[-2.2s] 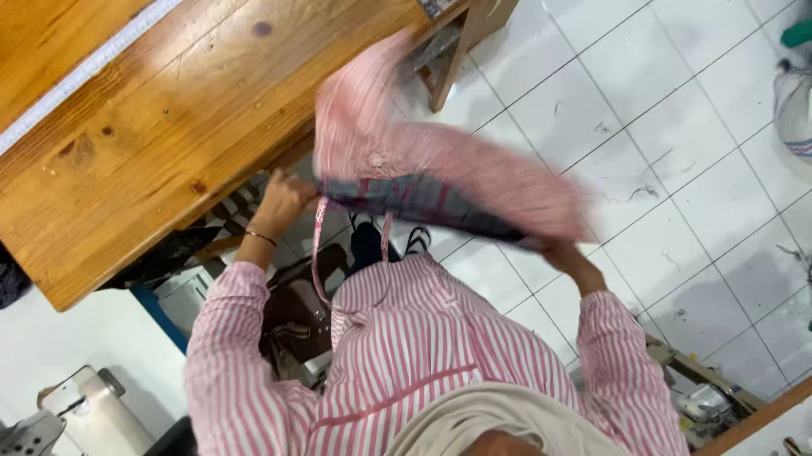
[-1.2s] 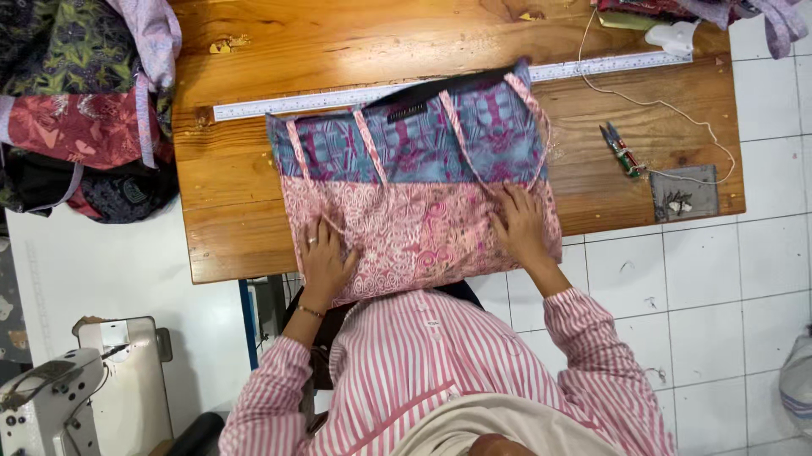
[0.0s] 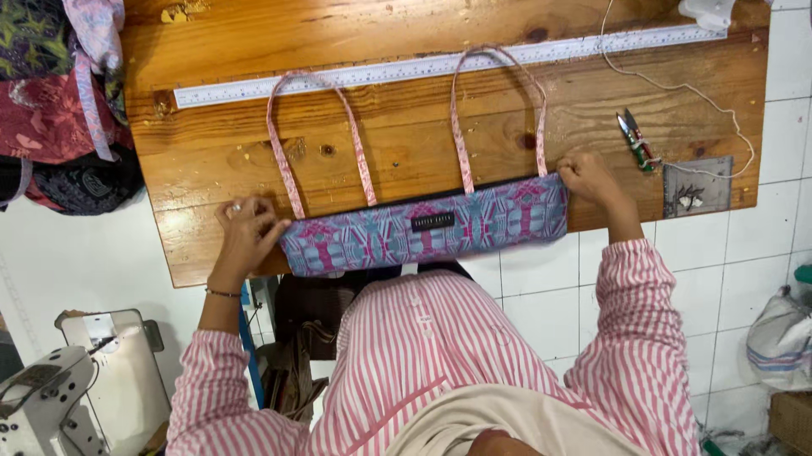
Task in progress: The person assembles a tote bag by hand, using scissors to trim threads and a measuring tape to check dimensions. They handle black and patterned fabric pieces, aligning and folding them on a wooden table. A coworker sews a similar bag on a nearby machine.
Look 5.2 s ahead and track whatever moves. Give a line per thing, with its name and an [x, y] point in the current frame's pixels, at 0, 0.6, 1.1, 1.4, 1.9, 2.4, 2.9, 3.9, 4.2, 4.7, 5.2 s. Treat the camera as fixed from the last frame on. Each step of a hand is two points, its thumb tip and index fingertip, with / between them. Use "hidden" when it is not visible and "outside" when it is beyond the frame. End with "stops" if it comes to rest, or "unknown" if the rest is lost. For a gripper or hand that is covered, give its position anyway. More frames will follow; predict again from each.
blue and pink patterned tote bag: [426, 238] [416, 193] [421, 194] [424, 186] [431, 185] [437, 185] [433, 187] [393, 96] [391, 97] [387, 93] [307, 123]
red and green thread snips: [637, 142] [637, 142] [637, 142] [637, 142] [566, 106] [375, 130] [458, 107] [651, 149] stops
left hand: [293, 215]/[279, 218] [390, 167]/[370, 128] [345, 185]/[320, 155] [342, 115]/[333, 115] [343, 124]/[326, 111] [348, 109]/[343, 113] [279, 106]/[273, 93] [394, 163]/[368, 127] [325, 189]/[286, 156] [406, 189]/[383, 155] [326, 180]/[299, 138]
right hand: [555, 155]/[551, 156] [434, 163]/[446, 120] [477, 178]/[492, 137] [525, 146]/[545, 112] [566, 115]/[561, 121] [374, 133]/[392, 143] [458, 111]/[474, 116] [427, 147]/[432, 107] [515, 135]/[523, 110] [464, 135]/[462, 141] [439, 197]/[437, 173]

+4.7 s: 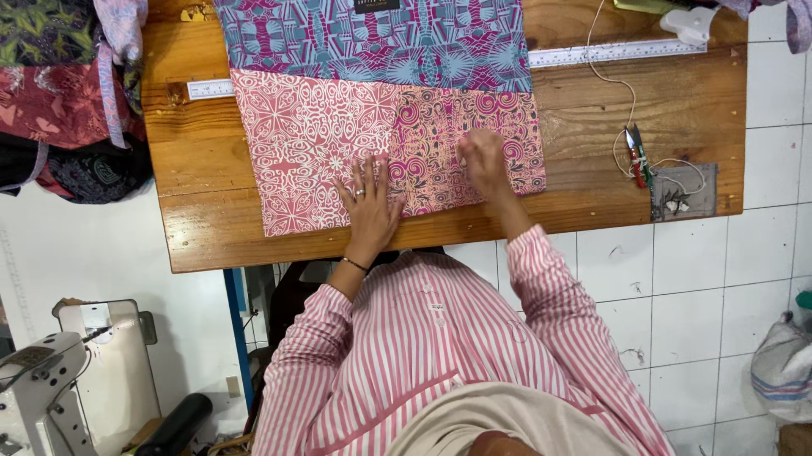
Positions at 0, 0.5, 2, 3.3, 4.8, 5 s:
blue and pink patterned tote bag: [384, 101] [306, 125] [473, 137] [410, 207] [428, 187] [428, 185]
red and green thread snips: [637, 156] [637, 156] [637, 156] [637, 156] [595, 126] [430, 135]
left hand: [400, 195]/[379, 160] [323, 181]/[298, 139] [373, 232]/[381, 231] [265, 148]/[256, 154] [298, 130]/[290, 127] [306, 138]/[296, 138]
right hand: [457, 141]/[456, 149] [432, 201]/[431, 179] outside [530, 86]/[527, 97] [599, 116]/[594, 113] [443, 136]/[434, 147]

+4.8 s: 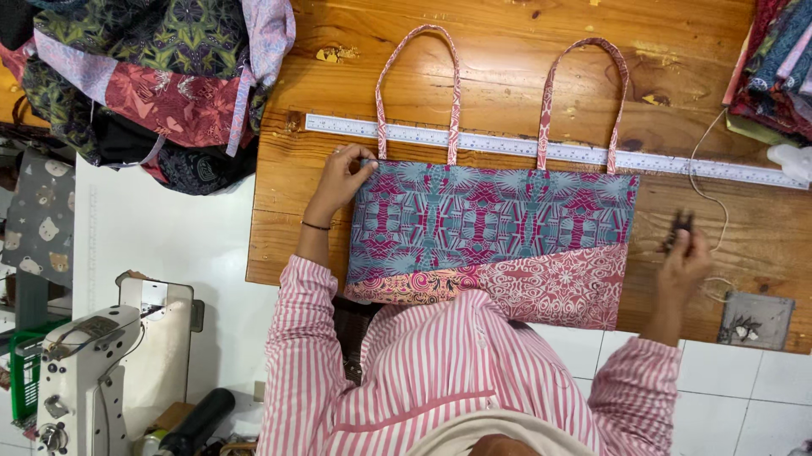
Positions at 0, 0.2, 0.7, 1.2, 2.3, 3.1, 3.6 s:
blue and pink patterned tote bag: [488, 247] [491, 247] [500, 259] [498, 258] [491, 258] [442, 153] [465, 99]
red and green thread snips: [679, 234] [508, 203] [414, 198] [416, 199] [533, 181] [772, 264] [772, 264]
left hand: [377, 165]/[370, 160] [385, 176]/[375, 174] [400, 191]/[391, 190] [401, 192]/[392, 190] [373, 188]/[363, 170] [389, 69]/[390, 21] [373, 219]/[385, 193]
right hand: [683, 222]/[678, 217] [518, 204]/[504, 211] [413, 206]/[428, 213] [413, 203]/[431, 210] [531, 180]/[532, 187] [531, 184]/[546, 154] [557, 213]/[551, 192]

